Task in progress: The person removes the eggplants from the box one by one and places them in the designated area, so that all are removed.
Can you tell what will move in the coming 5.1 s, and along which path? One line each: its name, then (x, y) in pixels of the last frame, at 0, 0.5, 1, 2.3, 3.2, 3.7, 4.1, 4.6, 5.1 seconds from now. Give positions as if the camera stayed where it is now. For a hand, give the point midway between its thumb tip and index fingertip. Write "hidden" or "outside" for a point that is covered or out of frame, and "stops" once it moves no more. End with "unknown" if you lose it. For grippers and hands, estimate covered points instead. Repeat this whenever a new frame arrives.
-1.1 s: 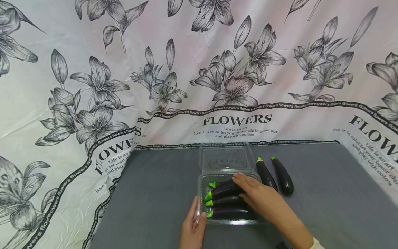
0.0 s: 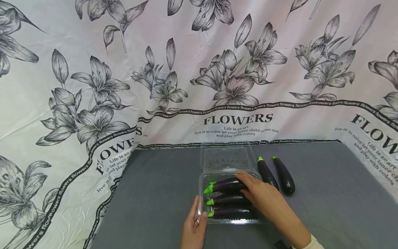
dark purple eggplant: (228, 187) (231, 184) (236, 179) (262, 168) (278, 165) (287, 164) (292, 164) (299, 167) (301, 169)
right hand: (241, 182) (246, 179) (252, 177) (277, 171) (292, 170) (299, 171) (303, 172) (308, 176) (309, 179)

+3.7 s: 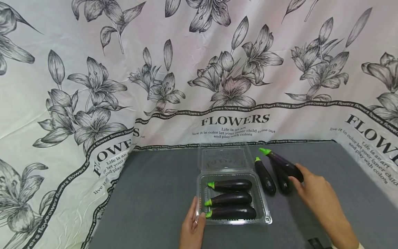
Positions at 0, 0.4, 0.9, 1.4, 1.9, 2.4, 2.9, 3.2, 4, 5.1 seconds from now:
dark purple eggplant: (284, 164) (288, 164) (296, 167) (298, 169) (298, 172) (299, 172) (298, 172) (297, 172) (295, 173) (295, 175)
right hand: (295, 170) (300, 172) (305, 175) (306, 178) (305, 183) (304, 183) (305, 185) (304, 185) (302, 184) (263, 181)

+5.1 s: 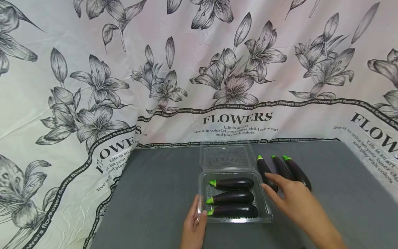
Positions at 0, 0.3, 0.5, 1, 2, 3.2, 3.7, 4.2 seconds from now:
right hand: (265, 179) (254, 188) (248, 195) (243, 202) (239, 208) stops

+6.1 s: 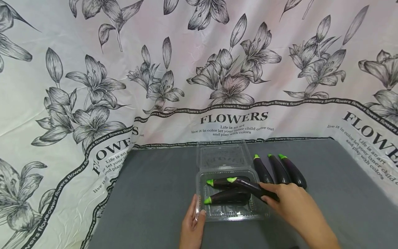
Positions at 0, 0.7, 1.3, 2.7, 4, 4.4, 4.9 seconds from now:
dark purple eggplant: (252, 188) (275, 193) (290, 206) (291, 217) (278, 222) (281, 218) (281, 218)
right hand: (262, 191) (285, 195) (298, 207) (299, 223) (289, 219) (288, 209) (274, 199)

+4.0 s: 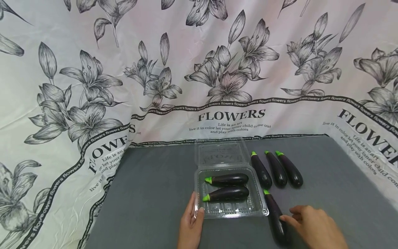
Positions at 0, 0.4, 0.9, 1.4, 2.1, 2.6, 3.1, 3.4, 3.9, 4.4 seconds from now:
right hand: (286, 215) (285, 205) (272, 195) (253, 193) (237, 191) (232, 192) (231, 193) (231, 194) stops

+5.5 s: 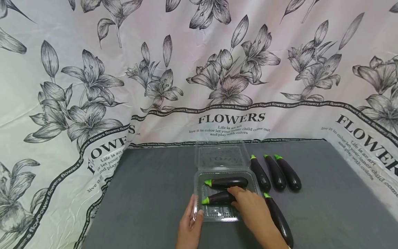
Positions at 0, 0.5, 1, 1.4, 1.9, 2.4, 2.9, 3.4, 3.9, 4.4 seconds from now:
dark purple eggplant: (226, 198) (225, 197) (224, 196) (226, 194) (229, 192) (230, 191) (236, 189) (242, 189) (255, 186) (270, 184)
right hand: (232, 196) (232, 196) (233, 195) (235, 194) (238, 193) (242, 191) (247, 191) (252, 190) (263, 189) (277, 188)

